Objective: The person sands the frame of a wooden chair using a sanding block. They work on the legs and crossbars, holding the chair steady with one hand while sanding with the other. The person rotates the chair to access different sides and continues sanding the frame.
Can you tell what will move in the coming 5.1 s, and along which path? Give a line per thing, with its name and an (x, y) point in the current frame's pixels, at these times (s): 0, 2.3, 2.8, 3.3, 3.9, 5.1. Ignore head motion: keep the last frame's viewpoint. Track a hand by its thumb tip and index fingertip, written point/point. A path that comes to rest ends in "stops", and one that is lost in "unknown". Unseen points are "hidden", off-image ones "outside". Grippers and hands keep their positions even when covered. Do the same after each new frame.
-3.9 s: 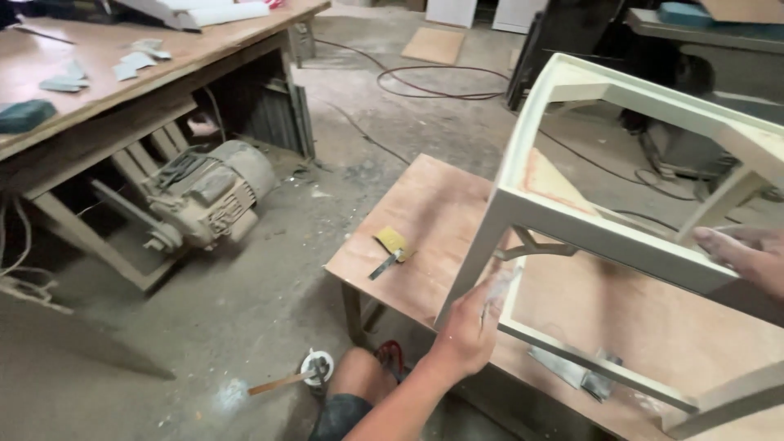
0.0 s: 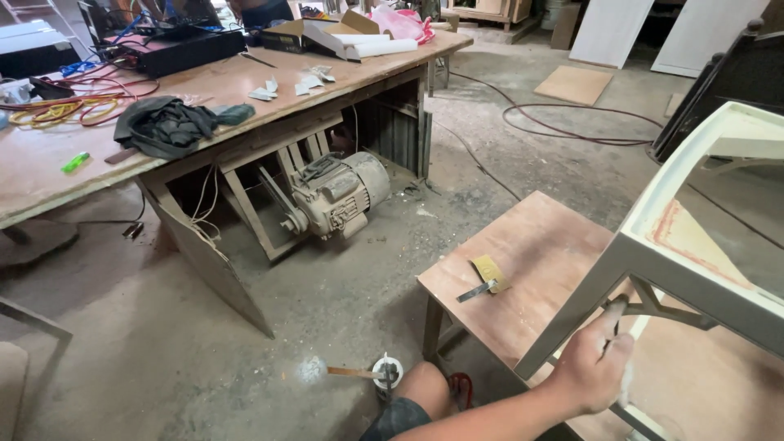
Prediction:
left hand: (627, 335)/(629, 297) (625, 342)/(629, 324) (640, 337)/(635, 309) (637, 335)/(633, 319) (604, 334)/(616, 300) (626, 331)/(635, 302)

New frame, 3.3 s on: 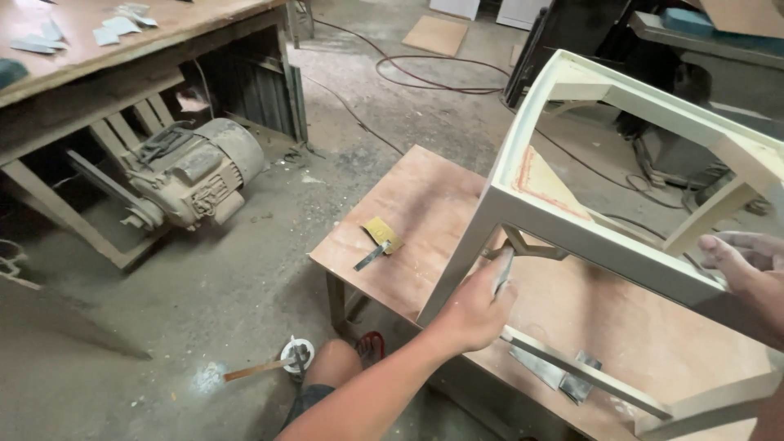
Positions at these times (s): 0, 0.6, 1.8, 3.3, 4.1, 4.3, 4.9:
cream wooden chair frame: (637, 257) (642, 263) (638, 270) (636, 266) (641, 273) (649, 275) (685, 290)
thin folded sanding strip: (502, 274) (485, 276) (497, 274) (514, 278) (490, 281) (495, 285) (480, 293)
left hand: (515, 276)/(509, 261) (490, 283)/(495, 247) (505, 274)/(509, 245) (526, 284)/(507, 252) (497, 296)/(500, 252) (491, 301)/(506, 250) (480, 302)/(498, 268)
right hand: (701, 238)/(708, 242) (711, 239)/(719, 245) (705, 242)/(713, 246) (705, 241)/(712, 244) (711, 242)/(716, 246) (718, 244)/(721, 250) (755, 259)/(759, 263)

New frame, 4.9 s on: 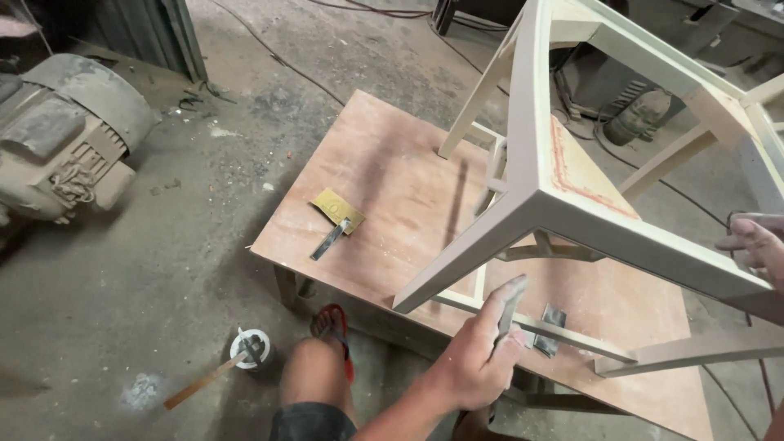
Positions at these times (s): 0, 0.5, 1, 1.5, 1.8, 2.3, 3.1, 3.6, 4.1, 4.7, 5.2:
cream wooden chair frame: (662, 251) (677, 262) (712, 272) (694, 270) (691, 265) (693, 268) (690, 269) (689, 268) (689, 263) (689, 273) (689, 273)
thin folded sanding strip: (507, 314) (503, 281) (500, 263) (488, 265) (493, 265) (489, 263) (486, 259) (482, 256) (501, 273) (457, 357) (349, 292)
left hand: (513, 329)/(523, 278) (539, 284)/(548, 285) (571, 293)/(564, 331) (557, 282)/(559, 277) (551, 267)/(554, 314) (540, 281)/(569, 296) (540, 266)/(568, 294) (547, 274)/(521, 235) (565, 286)/(545, 244) (501, 400)/(496, 379) (373, 308)/(378, 291)
right hand: (736, 222)/(732, 222) (739, 227)/(733, 229) (765, 233)/(752, 236) (750, 229)/(748, 229) (749, 229)/(748, 228) (750, 231)/(748, 229) (747, 233)/(741, 234) (746, 228)/(745, 229) (746, 226)/(742, 229) (527, 391)/(519, 369) (563, 343)/(574, 348)

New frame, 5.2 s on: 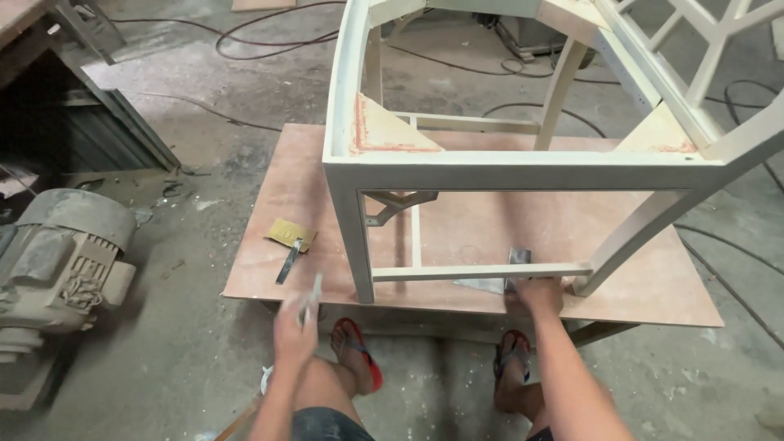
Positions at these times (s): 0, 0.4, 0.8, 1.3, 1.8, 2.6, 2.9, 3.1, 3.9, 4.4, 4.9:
cream wooden chair frame: (521, 172) (521, 172) (545, 170) (538, 174) (539, 176) (539, 172) (537, 169) (539, 174) (551, 173) stops
thin folded sanding strip: (314, 298) (329, 253) stops
wide dark gray sandpaper: (518, 267) (543, 328) (453, 239) (420, 229) (415, 240) (410, 251) (403, 250) (415, 251) (465, 239) (452, 259) (438, 235)
left hand: (315, 302)/(319, 287) (260, 106)/(245, 83) (429, 94)/(411, 53) (426, 115)/(407, 77) (421, 115)/(402, 81) (416, 117)/(393, 82) (416, 116)/(391, 83) (417, 120)/(394, 84) (420, 117)/(404, 92) stops
right hand: (522, 274)/(537, 276) (533, 342)/(535, 339) (421, 263)/(424, 235) (392, 248)/(380, 229) (396, 247)/(386, 238) (408, 239)/(392, 228) (402, 242)/(391, 227) (401, 253)/(400, 234) (422, 235)/(394, 258) (412, 261)/(390, 246) (403, 227)/(382, 220)

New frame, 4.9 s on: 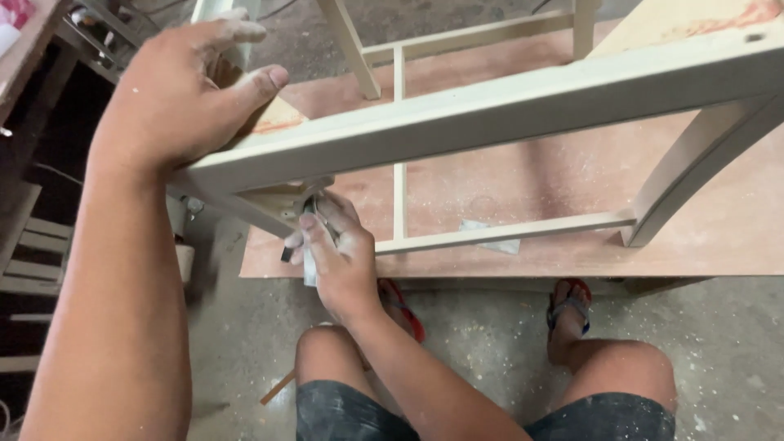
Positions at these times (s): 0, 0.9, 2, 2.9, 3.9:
cream wooden chair frame: (496, 113) (491, 123) (448, 125) (448, 124) (471, 121)
wide dark gray sandpaper: (310, 243) (330, 239) (325, 241) (337, 213) (339, 215)
left hand: (276, 74)/(261, 35) (274, 77)/(258, 42) (279, 77)/(258, 36) (282, 76)/(263, 63) (284, 73)/(266, 41)
right hand: (306, 222)/(296, 212) (339, 213)/(323, 201) (331, 215)/(323, 221) (310, 234)/(334, 190) (323, 236)/(327, 167)

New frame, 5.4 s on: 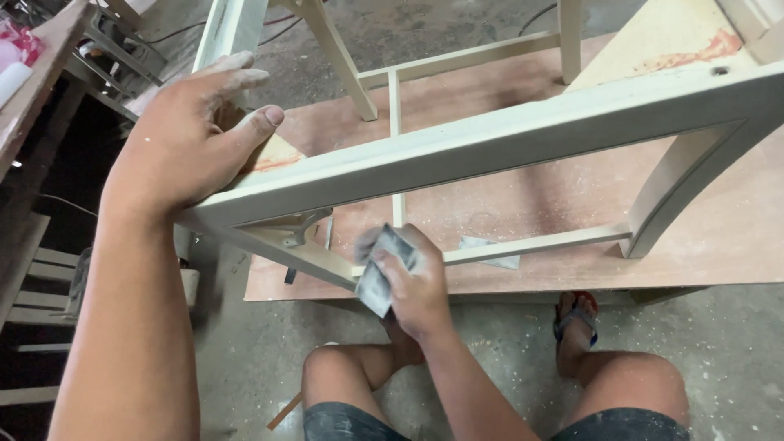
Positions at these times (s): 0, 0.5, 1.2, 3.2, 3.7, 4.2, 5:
cream wooden chair frame: (490, 145) (491, 137) (487, 131) (484, 132) (484, 132) (484, 132) outside
thin folded sanding strip: (328, 233) (328, 233) (328, 233) (328, 233) (328, 233) (316, 249) (211, 352)
wide dark gray sandpaper: (383, 269) (318, 275) (323, 275) hidden hidden (585, 300) (585, 300)
left hand: (273, 115)/(268, 80) (274, 116)/(264, 82) (274, 118)/(257, 81) (300, 288)/(288, 275) (311, 267)/(302, 258) (305, 273)/(304, 261) (184, 364)/(191, 321)
right hand: (372, 248)/(370, 247) (325, 252)/(310, 244) (323, 258)/(315, 246) unknown

